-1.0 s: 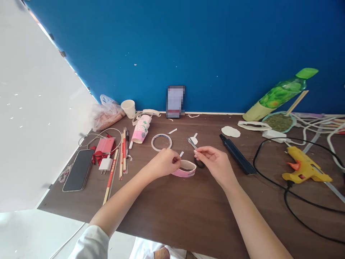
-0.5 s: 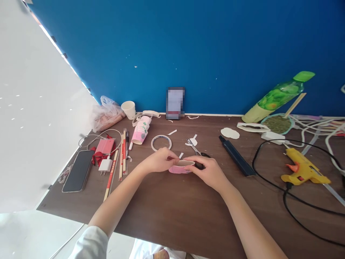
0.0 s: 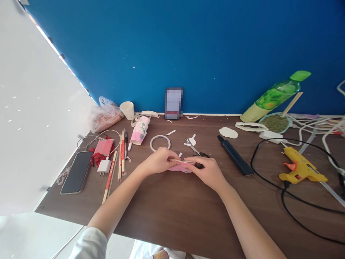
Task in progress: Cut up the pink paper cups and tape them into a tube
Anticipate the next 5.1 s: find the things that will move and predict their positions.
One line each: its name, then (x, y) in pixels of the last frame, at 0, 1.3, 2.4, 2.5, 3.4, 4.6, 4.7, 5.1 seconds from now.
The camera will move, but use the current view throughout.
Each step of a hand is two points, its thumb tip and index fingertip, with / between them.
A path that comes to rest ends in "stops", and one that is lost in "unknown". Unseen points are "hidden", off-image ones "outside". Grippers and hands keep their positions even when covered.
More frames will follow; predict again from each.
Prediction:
flattened pink paper cup piece: (181, 166) (184, 164) (187, 157) (188, 156) (194, 151) (205, 149) stops
tube of pink paper cups: (140, 131) (140, 131) (140, 131) (140, 131) (140, 131) (179, 149) stops
left hand: (179, 162)/(179, 167) (184, 156)/(182, 162) (186, 157)/(182, 163) (186, 157)/(183, 162) (164, 141)/(161, 136) (163, 153)/(169, 144) stops
right hand: (185, 164)/(183, 162) (190, 155)/(189, 157) (197, 151)/(194, 156) (197, 151)/(194, 155) (197, 151)/(196, 151) (209, 147)/(206, 147) (208, 148)/(204, 148) (206, 149)/(204, 152)

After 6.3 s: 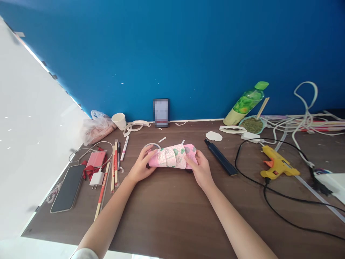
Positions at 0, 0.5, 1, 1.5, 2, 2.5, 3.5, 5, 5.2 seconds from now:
flattened pink paper cup piece: (190, 155) (190, 156) (190, 156) (190, 156) (189, 155) (188, 154) (186, 156) (177, 147) (180, 150)
tube of pink paper cups: (168, 157) (167, 157) (167, 157) (166, 156) (166, 156) (166, 156) (162, 155) (156, 149) (159, 151)
left hand: (155, 164)/(158, 151) (155, 163)/(157, 150) (155, 163)/(157, 151) (154, 163)/(157, 150) (154, 162)/(156, 150) (153, 162)/(156, 150) (152, 161)/(154, 148) (146, 156)/(146, 143) (147, 158)/(149, 145)
right hand: (186, 156)/(187, 152) (191, 153)/(186, 150) (196, 151)/(188, 152) (192, 152)/(186, 152) (189, 153)/(186, 151) (182, 159)/(184, 152) (189, 155)/(187, 159) (187, 154)/(186, 153) (182, 158)/(183, 155)

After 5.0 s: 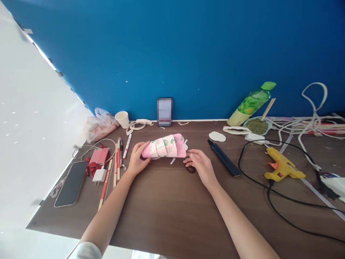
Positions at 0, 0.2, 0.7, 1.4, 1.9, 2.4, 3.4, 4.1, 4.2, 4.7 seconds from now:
flattened pink paper cup piece: (181, 146) (183, 149) (185, 147) (179, 153) (179, 152) (177, 151) (171, 165) (184, 155) stops
tube of pink paper cups: (160, 147) (162, 150) (146, 140) (136, 138) stops
thin white tape roll: (155, 155) (155, 155) (155, 155) (154, 150) (165, 157) (153, 151) (153, 150) (157, 151) (161, 154) (166, 156)
left hand: (148, 155)/(149, 142) (150, 157)/(152, 144) (141, 150)/(136, 137) (154, 159)/(156, 157) (163, 163)/(166, 163) (162, 159)/(161, 150) (163, 158)/(164, 158) (159, 158)/(161, 157) (162, 161)/(164, 159) (171, 169)/(171, 165)
right hand: (190, 154)/(189, 153) (185, 157)/(186, 154) (191, 153)/(192, 153) (187, 156)/(188, 160) (186, 158)/(185, 153) (186, 158)/(186, 159) (181, 160)/(180, 160) (194, 154)/(197, 151) (191, 155)/(192, 152) (176, 165)/(174, 163)

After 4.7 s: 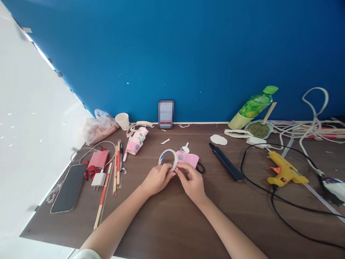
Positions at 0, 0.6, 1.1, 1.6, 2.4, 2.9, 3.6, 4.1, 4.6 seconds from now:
flattened pink paper cup piece: (188, 158) (188, 158) (188, 158) (188, 158) (186, 159) (184, 159) (176, 168) stops
thin white tape roll: (168, 160) (170, 160) (166, 158) (165, 156) (158, 153) (155, 153) stops
left hand: (173, 173)/(173, 169) (173, 175)/(177, 169) (170, 170)/(174, 164) (171, 170)/(173, 165) (162, 162)/(165, 159) (164, 165)/(171, 159) (174, 172)/(177, 169) (173, 172)/(176, 171) (174, 174)/(177, 172)
right hand: (178, 170)/(176, 167) (181, 167)/(179, 170) (181, 169)/(179, 171) (177, 171)/(174, 171) (187, 167)/(183, 159) (185, 165)/(197, 144) (181, 171)/(179, 163) (178, 171)/(178, 174) (178, 171)/(179, 176)

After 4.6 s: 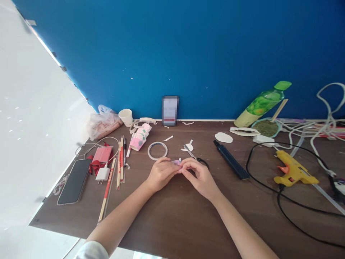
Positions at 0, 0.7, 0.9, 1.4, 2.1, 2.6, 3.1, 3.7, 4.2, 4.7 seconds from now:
flattened pink paper cup piece: (177, 164) (177, 163) (176, 162) (176, 162) (179, 163) (177, 164) (178, 166) (178, 166) (192, 153) (194, 153)
thin white tape roll: (157, 150) (157, 150) (157, 150) (157, 150) (157, 150) (157, 150) (157, 150) (157, 150) (158, 151) (166, 152)
left hand: (178, 170)/(181, 169) (178, 171)/(181, 170) (177, 170)/(181, 168) (177, 170)/(182, 167) (176, 168)/(179, 168) (176, 170)/(180, 171) (177, 170)/(180, 171) (175, 170)/(180, 171) (164, 158)/(161, 156) (168, 162)/(170, 161)
right hand: (182, 168)/(183, 173) (182, 169)/(183, 173) (181, 168)/(180, 171) (180, 168)/(180, 169) (182, 169)/(178, 170) (182, 170)/(179, 173) (182, 170)/(181, 173) (182, 171)/(181, 174) (190, 163)/(187, 166) (187, 163)/(185, 166)

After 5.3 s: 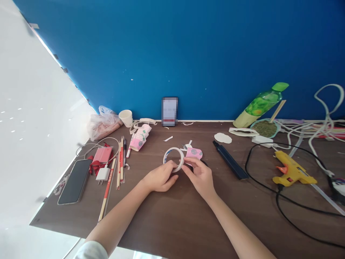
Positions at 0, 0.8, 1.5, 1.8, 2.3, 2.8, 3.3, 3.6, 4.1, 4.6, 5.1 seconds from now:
thin white tape roll: (174, 159) (174, 161) (173, 158) (173, 157) (173, 157) (173, 157) (170, 155) (168, 154) (170, 156) (163, 152) (154, 150)
left hand: (175, 175)/(178, 171) (178, 175)/(176, 176) (177, 171)/(176, 173) (177, 172)/(176, 174) (177, 171)/(176, 173) (178, 172)/(176, 174) (176, 168)/(174, 172) (174, 167)/(173, 170) (176, 168)/(173, 173) (167, 159)/(167, 163) (165, 161)/(168, 153)
right hand: (183, 166)/(183, 159) (189, 162)/(189, 158) (184, 166)/(184, 170) (185, 166)/(184, 166) (184, 165)/(183, 169) (184, 165)/(184, 166) (187, 168)/(185, 169) (181, 169)/(180, 167) (183, 167)/(178, 168) (188, 159)/(197, 146) (193, 159)/(200, 145)

